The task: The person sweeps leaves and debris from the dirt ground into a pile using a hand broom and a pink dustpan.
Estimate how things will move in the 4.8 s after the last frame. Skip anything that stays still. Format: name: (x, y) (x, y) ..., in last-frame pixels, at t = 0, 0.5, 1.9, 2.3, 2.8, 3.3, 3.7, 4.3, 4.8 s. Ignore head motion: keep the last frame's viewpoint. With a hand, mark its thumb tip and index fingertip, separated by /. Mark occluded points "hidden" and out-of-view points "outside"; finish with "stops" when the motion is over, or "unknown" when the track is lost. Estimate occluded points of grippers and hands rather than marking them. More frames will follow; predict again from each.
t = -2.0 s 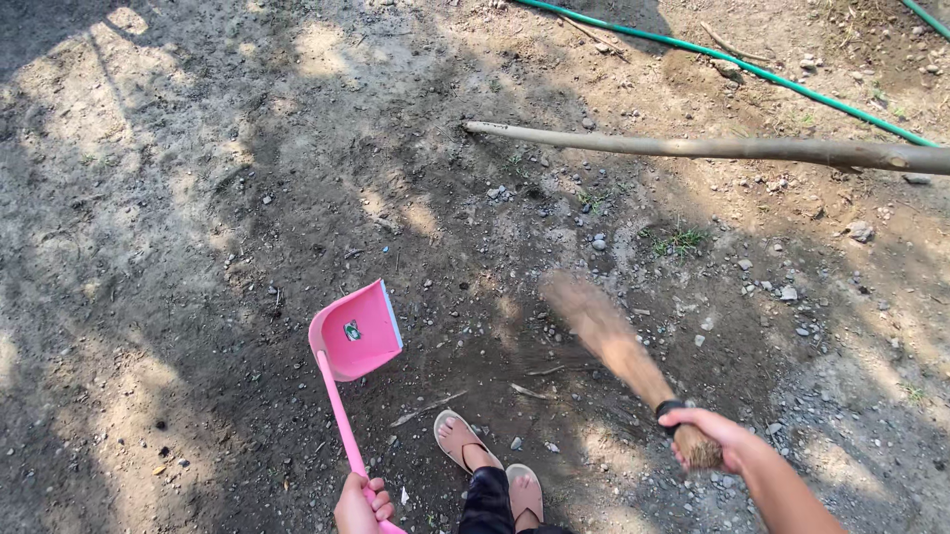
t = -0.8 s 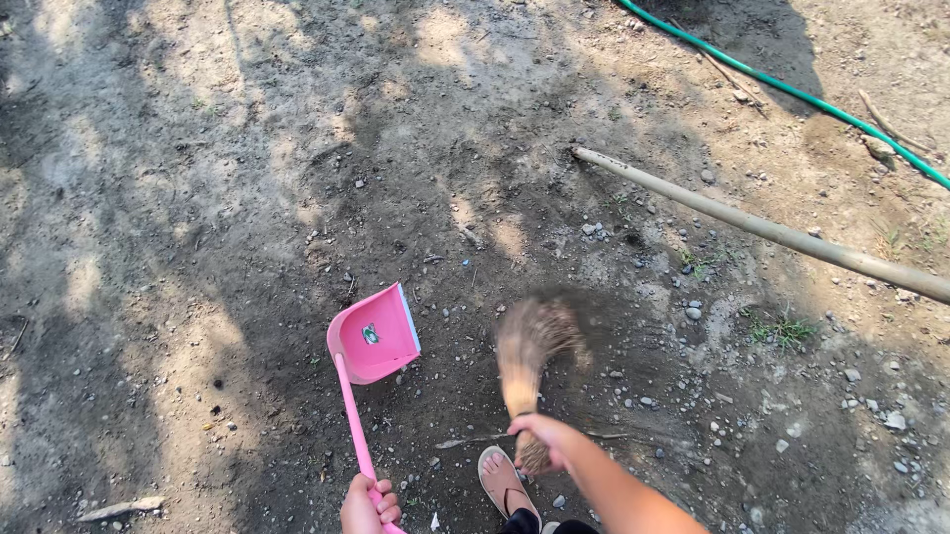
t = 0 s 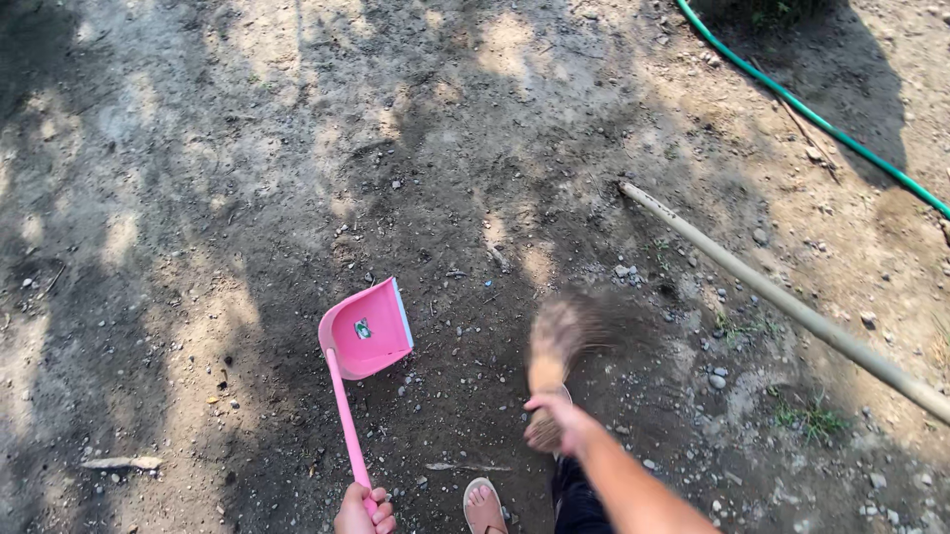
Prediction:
pink long-handled dustpan: (364, 341) (357, 325) (275, 277) (289, 265) (314, 241) (387, 150) (414, 119) (414, 106) (365, 123)
brown stick hand broom: (552, 363) (617, 314) (432, 282) (555, 208) (491, 203) (538, 160) (656, 128) (655, 92) (491, 142)
left hand: (366, 486)/(369, 484) (398, 445)/(400, 445) (331, 387)/(335, 389) (338, 382)/(342, 383) (373, 345)/(377, 348) (427, 251)/(431, 253) (443, 217)/(446, 220) (441, 204)/(444, 207) (402, 221)/(405, 226)
right hand: (527, 404)/(527, 422) (650, 360)/(654, 372) (487, 295)/(498, 313) (531, 220)/(531, 231) (543, 224)/(547, 242) (562, 183)/(569, 196) (653, 152)/(654, 169) (683, 110)/(684, 131) (513, 164)/(521, 179)

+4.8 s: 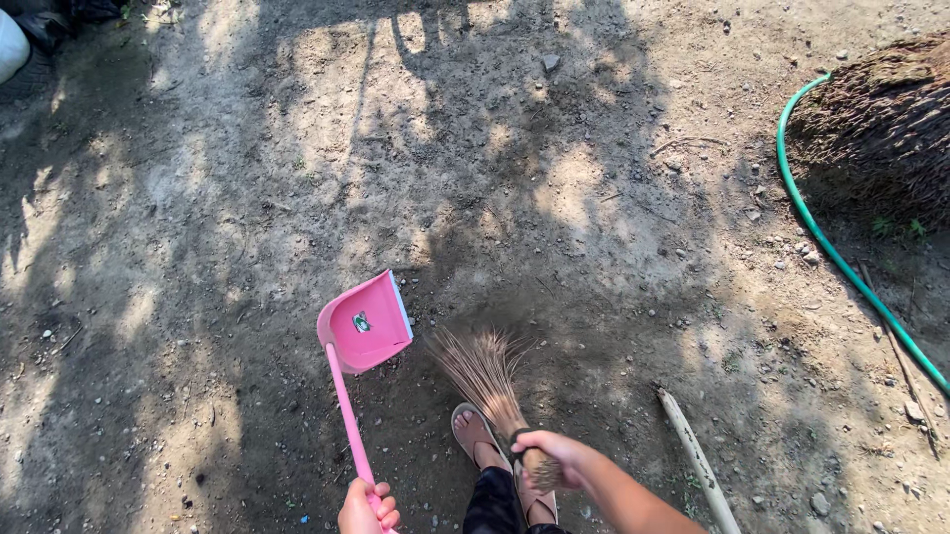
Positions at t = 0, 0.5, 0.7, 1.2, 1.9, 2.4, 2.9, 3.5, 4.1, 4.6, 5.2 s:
pink long-handled dustpan: (362, 335) (355, 297) (348, 282) (371, 252) (431, 200) (494, 198) (540, 176) (534, 154) (533, 126) (532, 114) (544, 102)
brown stick hand broom: (497, 400) (605, 318) (472, 333) (628, 288) (653, 281) (622, 263) (818, 264) (735, 218) (632, 175) (802, 146) (774, 116)
thin curved forked twig: (687, 141) (687, 141) (687, 141) (687, 141) (687, 141) (687, 141) (687, 141) (687, 141) (687, 141) (687, 141) (668, 102)
left hand: (369, 485)/(374, 484) (352, 427)/(356, 426) (343, 403)/(348, 406) (352, 354)/(355, 358) (419, 315)/(421, 319) (480, 306)/(482, 311) (516, 275)/(517, 280) (515, 247)/(516, 252) (508, 200)/(508, 206) (509, 198)/(509, 202) (541, 181)/(543, 186)
right hand: (513, 447)/(521, 463) (581, 334)/(579, 345) (473, 379)/(477, 390) (624, 316)/(626, 329) (690, 326)/(691, 348) (642, 290)/(639, 308) (790, 270)/(779, 284) (772, 255)/(764, 279) (648, 202)/(646, 223) (787, 154)/(778, 170) (820, 132)/(815, 157)

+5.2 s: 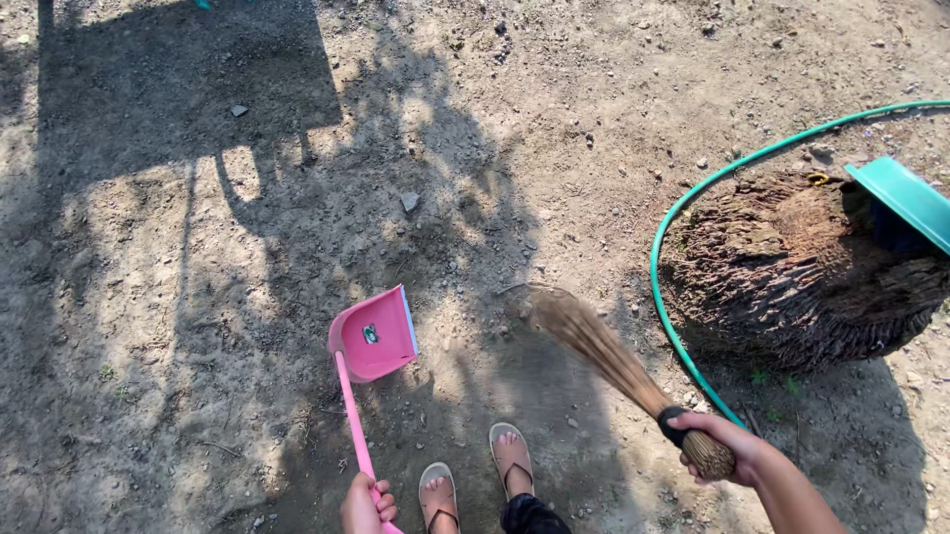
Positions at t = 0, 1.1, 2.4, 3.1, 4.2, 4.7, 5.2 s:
pink long-handled dustpan: (370, 347) (295, 418) outside outside outside outside (100, 416)
brown stick hand broom: (625, 374) (533, 269) (297, 526) outside (359, 365) (213, 447) (399, 265)
thin curved forked twig: (527, 286) outside stops
left hand: (371, 474)/(375, 478) outside outside outside outside outside (199, 503)/(203, 506)
right hand: (672, 419)/(673, 434) (528, 284)/(530, 294) outside outside (369, 387)/(381, 394) (256, 442)/(277, 453) (382, 279)/(387, 290)

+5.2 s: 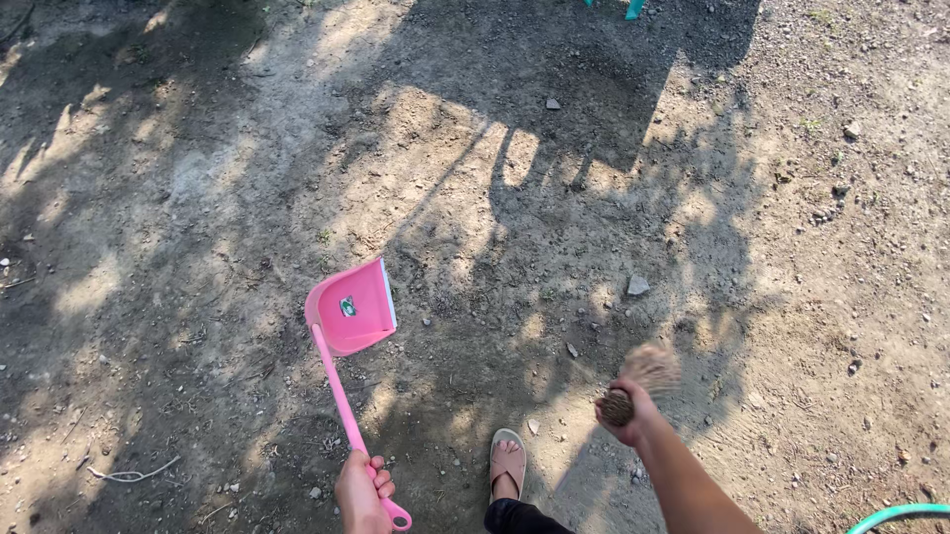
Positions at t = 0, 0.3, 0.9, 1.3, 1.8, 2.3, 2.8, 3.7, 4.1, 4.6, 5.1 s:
pink long-handled dustpan: (349, 320) (391, 295) (420, 241) (385, 203) (344, 215) (299, 212) (325, 171) (273, 154) (237, 132) (230, 123) (206, 97)
brown stick hand broom: (637, 380) (510, 352) (585, 332) (493, 309) (508, 260) (539, 222) (454, 208) (402, 177) (455, 102) (337, 150) (450, 29)
left hand: (366, 453)/(367, 458) (394, 422)/(395, 429) (398, 355)/(401, 363) (368, 320)/(369, 324) (349, 333)/(351, 336) (344, 317)/(346, 321) (378, 276)/(381, 278) (327, 244)/(329, 246) (295, 216)/(298, 220) (302, 203)/(304, 206) (290, 162)/(298, 163)
right hand: (612, 379)/(605, 387) (530, 384)/(527, 401) (566, 349)/(564, 360) (536, 347)/(533, 363) (494, 283)/(493, 292) (588, 242)/(588, 261) (456, 237)/(460, 249) (406, 197)/(414, 214) (480, 110)/(490, 131) (365, 155)/(377, 172) (455, 45)/(467, 61)

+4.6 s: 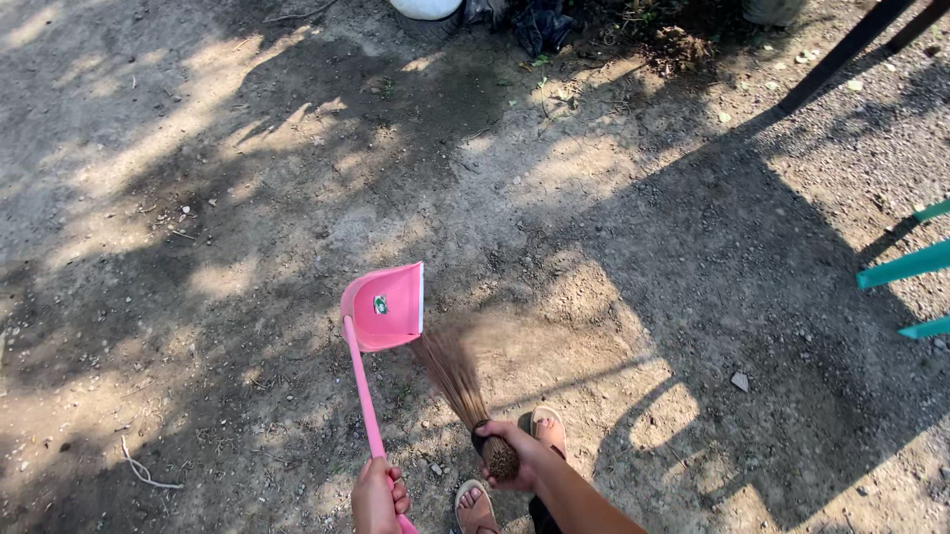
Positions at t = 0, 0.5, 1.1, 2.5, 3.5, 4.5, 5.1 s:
pink long-handled dustpan: (380, 320) (375, 286) (386, 282) (418, 158) (495, 105) (518, 48) (533, 29)
brown stick hand broom: (463, 395) (670, 328) (557, 308) (557, 213) (612, 160) (597, 108) (668, 83)
left hand: (386, 463)/(386, 468) (404, 408)/(411, 415) (423, 389)/(428, 394) (428, 237)/(430, 246) (515, 177)/(509, 185) (505, 108)/(506, 114) (519, 91)/(520, 95)
right hand: (485, 427)/(486, 449) (664, 357)/(666, 371) (603, 340)/(604, 355) (541, 236)/(546, 250) (598, 175)/(599, 190) (598, 126)/(597, 144) (655, 92)/(651, 107)

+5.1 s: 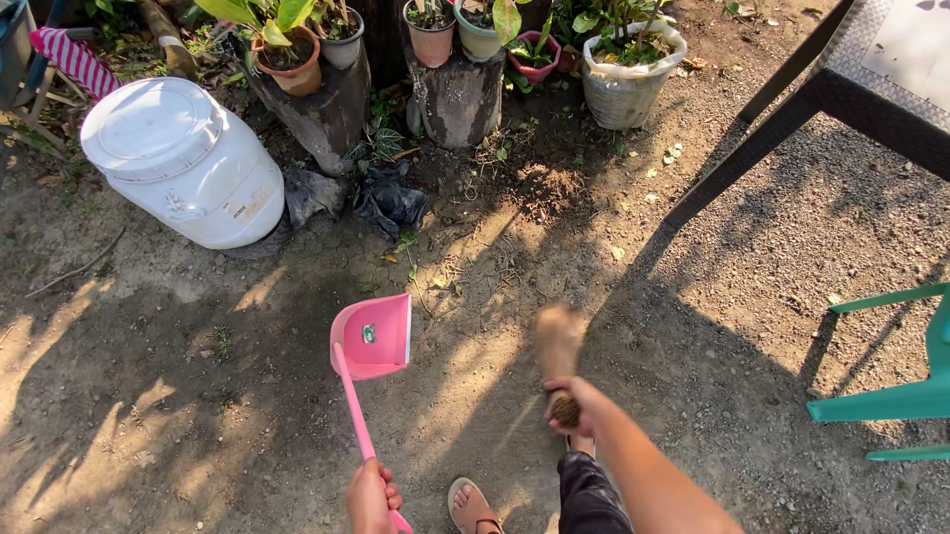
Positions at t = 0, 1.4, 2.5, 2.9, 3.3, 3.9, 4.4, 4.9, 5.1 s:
pink long-handled dustpan: (368, 349) (448, 276) (504, 204) (547, 184) (551, 176) (547, 162) (525, 189) (514, 193) (514, 195)
brown stick hand broom: (560, 362) (629, 259) (714, 156) (699, 176) (732, 115) (717, 117) (646, 134) (628, 162) (644, 165)
left hand: (376, 460)/(378, 469) (483, 355)/(488, 361) (525, 274)/(531, 282) (577, 243)/(584, 250) (584, 241)/(588, 247) (585, 227)/(589, 232) (572, 259)/(577, 264) (560, 263)/(565, 266) (553, 263)/(561, 267)
right hand: (549, 383)/(551, 400) (667, 280)/(672, 294) (702, 173)/(706, 186) (752, 180)/(749, 202) (712, 131)/(712, 145) (726, 134)/(722, 145) (701, 138)/(690, 155) (660, 184)/(651, 187) (706, 171)/(685, 172)

